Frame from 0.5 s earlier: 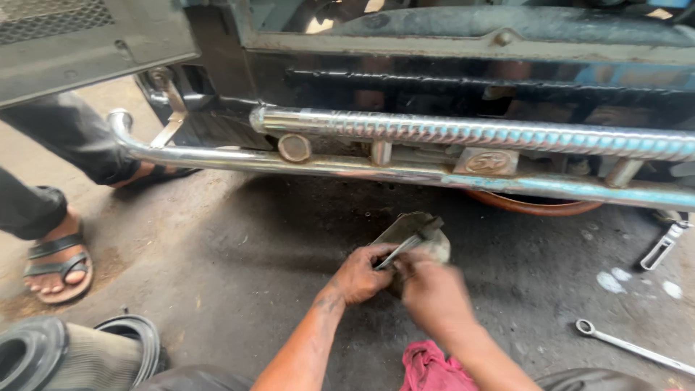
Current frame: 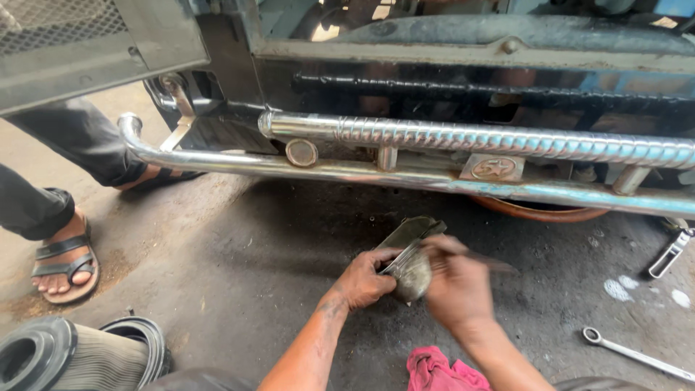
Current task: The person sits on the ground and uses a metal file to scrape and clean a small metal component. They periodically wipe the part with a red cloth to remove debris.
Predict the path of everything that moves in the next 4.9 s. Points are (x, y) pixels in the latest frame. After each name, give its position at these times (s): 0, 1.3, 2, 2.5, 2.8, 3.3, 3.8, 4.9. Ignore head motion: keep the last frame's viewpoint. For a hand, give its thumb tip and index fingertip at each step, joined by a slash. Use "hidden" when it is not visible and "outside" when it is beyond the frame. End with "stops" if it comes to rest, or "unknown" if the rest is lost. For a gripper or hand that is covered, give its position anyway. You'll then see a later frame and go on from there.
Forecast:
flat metal file blade: (474, 257) (446, 242) (426, 241) (438, 243) (439, 243) (431, 252) (434, 242) (459, 234)
left hand: (391, 284)/(409, 255) (393, 283)/(409, 256) (396, 284)/(411, 256) (394, 284)/(409, 256) (394, 283)/(409, 256) (393, 284)/(408, 255) (392, 286)/(407, 255) (387, 274)/(374, 230)
right hand: (428, 253)/(424, 253) (424, 250)/(425, 249) (412, 257)/(418, 253) (422, 250)/(426, 251) (421, 254)/(427, 250) (413, 260)/(417, 259) (410, 261)/(409, 267) (450, 244)/(429, 247)

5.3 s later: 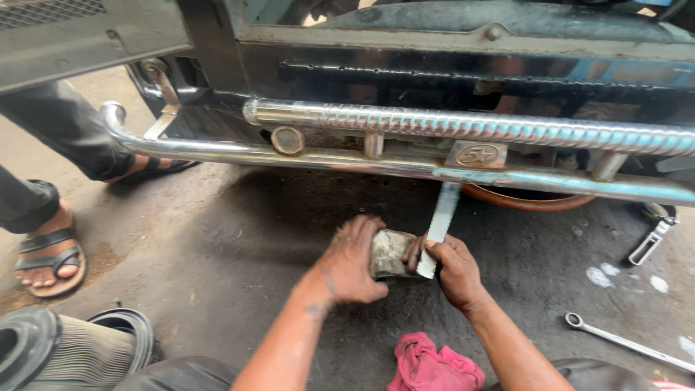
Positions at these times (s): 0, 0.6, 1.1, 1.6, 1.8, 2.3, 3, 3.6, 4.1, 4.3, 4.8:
flat metal file blade: (439, 228) (459, 241) (447, 241) (438, 251) (454, 249) (453, 245) (434, 252) (460, 245) (461, 249) stops
left hand: (376, 279)/(380, 222) (358, 264)/(382, 238) (363, 258)/(385, 240) (359, 259)/(383, 237) (358, 258)/(381, 238) (361, 257)/(381, 239) (365, 260)/(386, 242) (366, 257)/(388, 241) (369, 258)/(384, 241) (368, 259)/(385, 243) (371, 261)/(387, 246)
right hand: (429, 242)/(419, 256) (439, 247)/(433, 241) (432, 243)/(431, 237) (422, 252)/(420, 246) (429, 250)/(426, 245) (432, 248)/(431, 244) (434, 244)/(431, 238) (433, 243)/(431, 236) (435, 245)/(433, 238) (431, 247)/(428, 241) (430, 249)/(427, 243)

